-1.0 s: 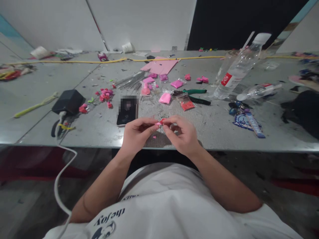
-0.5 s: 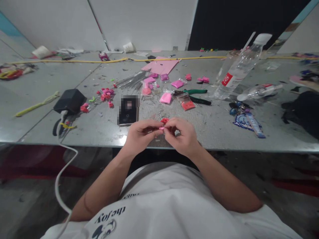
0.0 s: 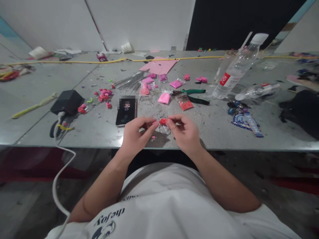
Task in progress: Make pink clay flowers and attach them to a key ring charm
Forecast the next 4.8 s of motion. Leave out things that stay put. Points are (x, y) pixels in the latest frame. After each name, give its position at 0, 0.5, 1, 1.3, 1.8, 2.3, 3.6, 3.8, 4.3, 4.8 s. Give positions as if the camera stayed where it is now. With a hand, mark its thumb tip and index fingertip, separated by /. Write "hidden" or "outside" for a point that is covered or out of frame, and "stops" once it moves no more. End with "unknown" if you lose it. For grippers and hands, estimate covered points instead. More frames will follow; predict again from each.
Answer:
tiny pink clay petal piece: hidden hidden hidden hidden hidden hidden (163, 130) (162, 133) (156, 134) (162, 134)
left hand: (158, 124)/(157, 122) (159, 129)/(155, 126) (159, 130)/(157, 129) (157, 126)/(155, 120) (156, 126)/(158, 125) (155, 123)/(155, 120) (162, 130)/(159, 134) (163, 133)/(161, 136) (161, 134)/(158, 139) (162, 138)/(158, 141)
right hand: (167, 121)/(167, 122) (162, 126)/(157, 123) (160, 127)/(159, 129) (165, 121)/(165, 123) (167, 123)/(163, 123) (166, 122)/(167, 127) (164, 132)/(162, 128) (159, 136)/(162, 135) (160, 138)/(152, 136) (158, 140)/(154, 140)

